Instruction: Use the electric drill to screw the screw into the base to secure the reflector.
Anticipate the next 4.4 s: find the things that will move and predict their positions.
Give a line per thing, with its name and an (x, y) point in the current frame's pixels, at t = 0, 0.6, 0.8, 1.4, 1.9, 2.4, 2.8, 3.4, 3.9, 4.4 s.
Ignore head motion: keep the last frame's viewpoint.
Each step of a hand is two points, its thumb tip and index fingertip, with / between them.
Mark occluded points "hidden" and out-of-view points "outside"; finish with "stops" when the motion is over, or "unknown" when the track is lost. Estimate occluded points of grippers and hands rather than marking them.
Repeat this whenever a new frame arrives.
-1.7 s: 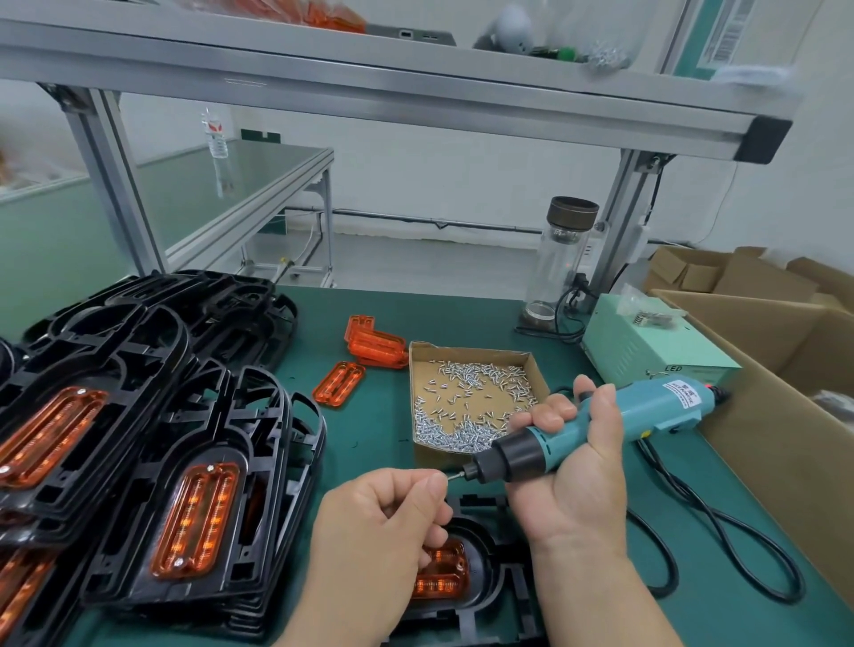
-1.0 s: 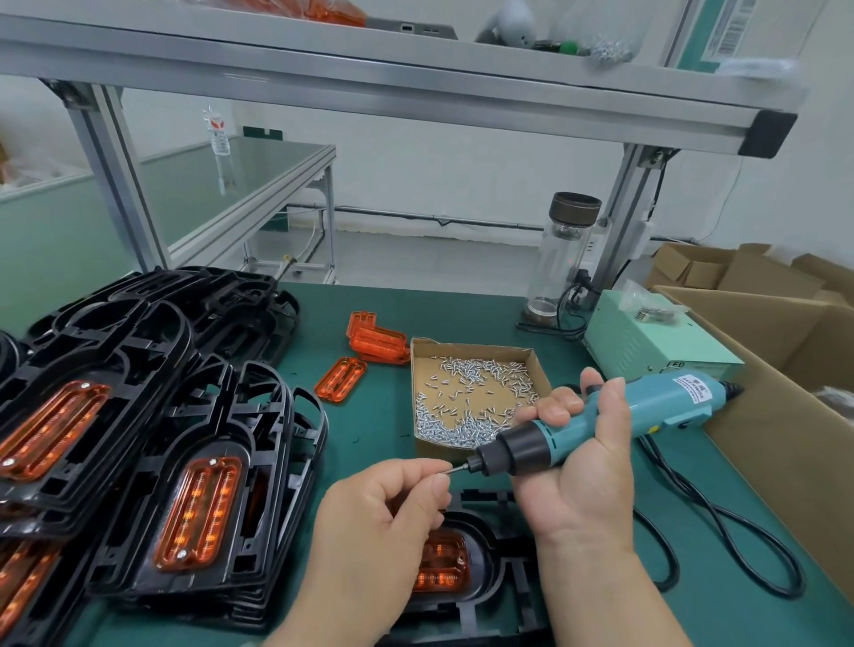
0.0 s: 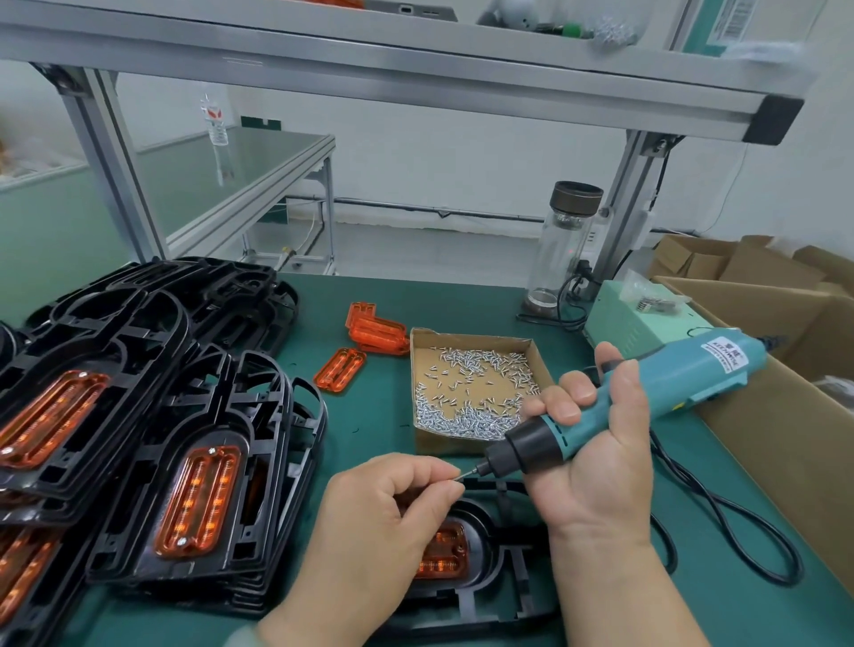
teal electric screwdriver: (624, 398) (633, 393) (646, 390) (623, 364) (599, 363) (581, 357) (572, 356) (566, 361) (579, 361) (632, 379)
small silver screw: (458, 479) (463, 487) (470, 488) (479, 524) (467, 536) (463, 540) (463, 543) hidden hidden hidden
left hand: (457, 486)/(465, 487) (464, 497)/(476, 496) (450, 498)/(465, 493) (448, 521)/(452, 515) (448, 521)/(455, 510) (451, 520)/(457, 505) (451, 520)/(458, 505) (446, 525)/(448, 516) stops
right hand: (620, 362)/(602, 348) (624, 363)/(602, 346) (633, 355)/(615, 340) (578, 352)/(563, 344) (539, 366)/(532, 351) (507, 372)/(507, 356) (498, 378)/(495, 356) (471, 414)/(489, 386) (503, 398)/(497, 364) (573, 383)/(540, 346)

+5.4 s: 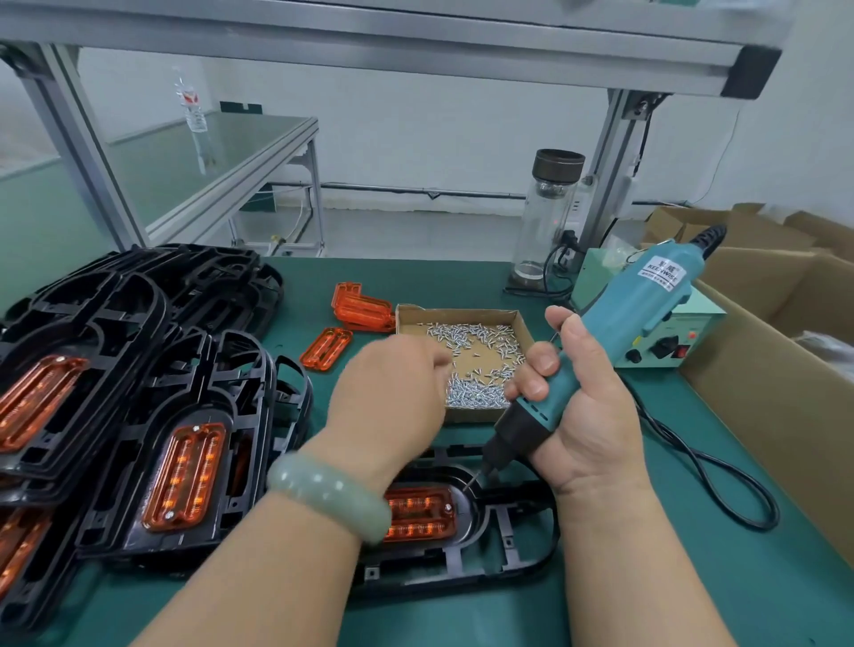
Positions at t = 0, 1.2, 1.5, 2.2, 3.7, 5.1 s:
teal electric screwdriver: (598, 344) (582, 347) (579, 346) (558, 364) (575, 371) (605, 357)
black plastic base with orange reflector: (438, 520) (438, 520) (438, 520) (438, 520) (438, 520) (459, 507)
small silver screw: hidden hidden hidden hidden (428, 428) (433, 453)
left hand: (445, 358)/(451, 357) (455, 359)/(459, 378) (468, 344)/(470, 364) (418, 389)/(430, 373) (419, 424)/(434, 440) (433, 507)/(424, 450)
right hand: (566, 321)/(548, 314) (560, 320)/(535, 317) (557, 320)/(533, 318) (558, 322)/(529, 317) (582, 326)/(563, 328) (585, 315)/(571, 316)

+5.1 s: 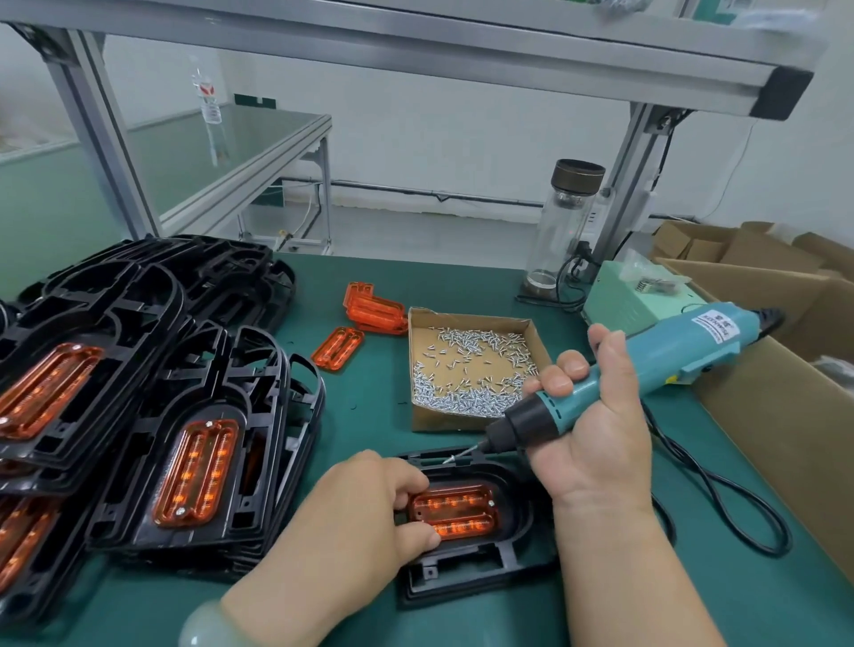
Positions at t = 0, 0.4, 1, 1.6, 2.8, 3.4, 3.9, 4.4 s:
teal electric screwdriver: (627, 374) (587, 355) (561, 341) (528, 334) (558, 350) (636, 344) (642, 343) (662, 366)
black plastic base with orange reflector: (470, 518) (474, 518) (473, 520) (471, 519) (473, 522) (475, 518) (480, 513) (441, 488)
small silver screw: (447, 462) (432, 501) (419, 510) (417, 514) (426, 512) (426, 510) hidden hidden
left hand: (444, 517)/(436, 457) (443, 514)/(443, 455) (446, 512)/(443, 456) (452, 511)/(445, 463) (455, 517)/(445, 462) (451, 516)/(442, 461) (471, 482)/(494, 428) (435, 543)/(432, 471)
right hand: (609, 331)/(593, 331) (537, 337)/(529, 330) (488, 345)/(490, 333) (432, 372)/(455, 355) (491, 362)/(472, 338) (603, 345)/(561, 312) (623, 348)/(580, 317) (627, 321)/(576, 295)

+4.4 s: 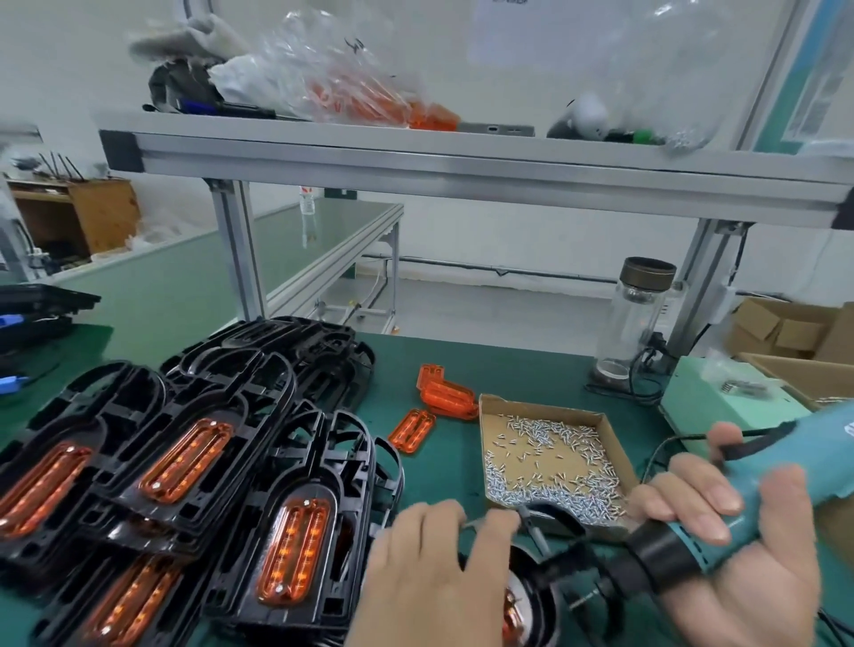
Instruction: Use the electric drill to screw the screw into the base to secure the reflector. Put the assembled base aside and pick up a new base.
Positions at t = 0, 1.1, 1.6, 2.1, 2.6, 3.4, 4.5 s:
teal electric screwdriver: (761, 491) (667, 493) (670, 492) (664, 479) (658, 455) (690, 471) (684, 488)
black plastic base with orange reflector: (514, 594) (308, 487) (307, 488) (320, 477) stops
black plastic base: hidden hidden hidden (347, 339) (337, 337) (437, 302) (542, 626)
left hand: outside/(511, 576) (396, 475)/(321, 401) (415, 473)/(343, 387) (344, 309)/(338, 325) (334, 381)/(312, 369) (388, 276)/(404, 252) (487, 463)/(475, 473)
right hand: (715, 436)/(658, 406) (701, 474)/(639, 436) (702, 476)/(635, 435) (698, 482)/(628, 431) (654, 464)/(607, 430) (705, 469)/(635, 429) (740, 454)/(631, 431)

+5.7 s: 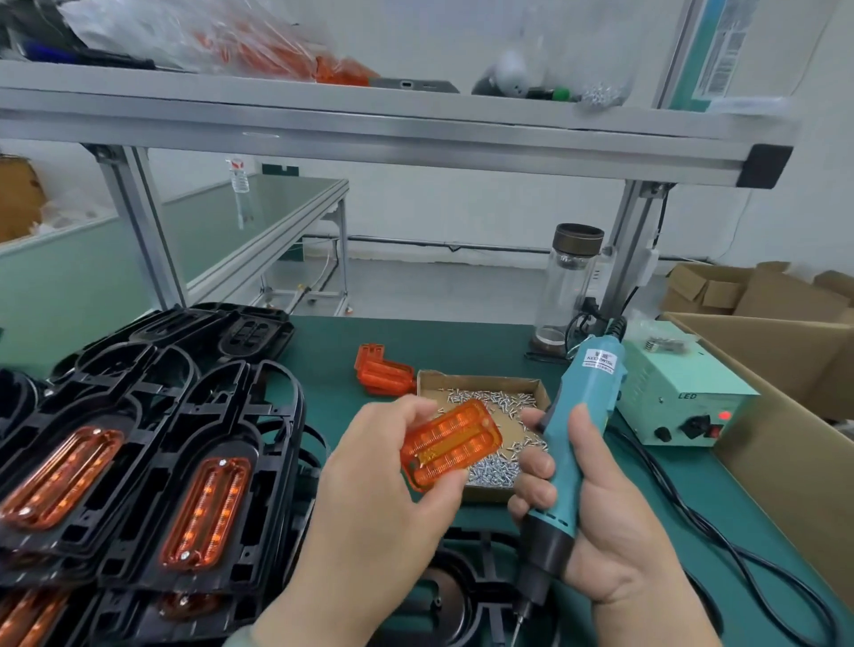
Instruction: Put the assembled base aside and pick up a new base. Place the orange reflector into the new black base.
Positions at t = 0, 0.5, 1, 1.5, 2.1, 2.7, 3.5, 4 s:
teal electric screwdriver: (571, 451) (550, 454) (553, 454) (548, 459) (559, 460) (564, 456) (571, 451) (549, 456)
orange reflector: (451, 443) (452, 491) (454, 486) (453, 480) (416, 605) (412, 611) (441, 593) (430, 601)
left hand: (461, 477)/(460, 416) (464, 521)/(469, 449) (471, 523)/(451, 435) (482, 506)/(434, 438) (448, 594)/(454, 536) (419, 576)/(418, 560) (427, 559)/(449, 533) (454, 431)/(462, 439)
right hand: (576, 408)/(521, 411) (539, 429)/(498, 424) (545, 441)/(497, 427) (543, 444)/(493, 431) (561, 442)/(504, 425) (565, 436)/(508, 423) (558, 412)/(518, 419) (530, 423)/(494, 425)

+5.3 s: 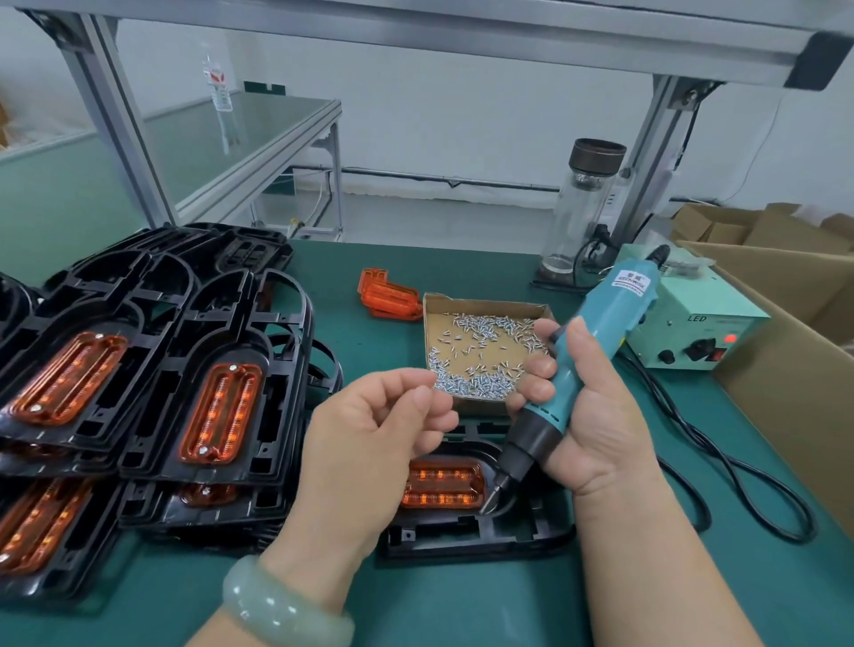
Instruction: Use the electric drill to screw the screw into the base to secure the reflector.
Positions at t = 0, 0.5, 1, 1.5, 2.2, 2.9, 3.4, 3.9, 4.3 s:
teal electric screwdriver: (576, 363) (601, 362) (632, 370) (629, 370) (657, 361) (647, 323) (619, 314) (604, 306) (593, 300)
orange reflector: (439, 486) (439, 486) (439, 486) (439, 486) (439, 486) (463, 483) stops
small silver screw: hidden hidden (462, 429) (462, 429) (465, 432) (484, 472) (479, 477) hidden hidden
left hand: (423, 391)/(446, 385) (435, 407)/(439, 385) (447, 422)/(460, 461) (446, 414)/(469, 451) (459, 413)/(470, 424) (463, 460)/(475, 458) (466, 457)/(474, 445) (466, 455)/(472, 446) (468, 462)/(473, 453)
right hand: (571, 318)/(538, 322) (595, 318)/(577, 322) (633, 320)/(614, 331) (629, 321)/(609, 330) (652, 315)/(631, 313) (589, 311)/(585, 303) (544, 322)/(546, 308) (514, 328)/(530, 315) (504, 337)/(516, 315)

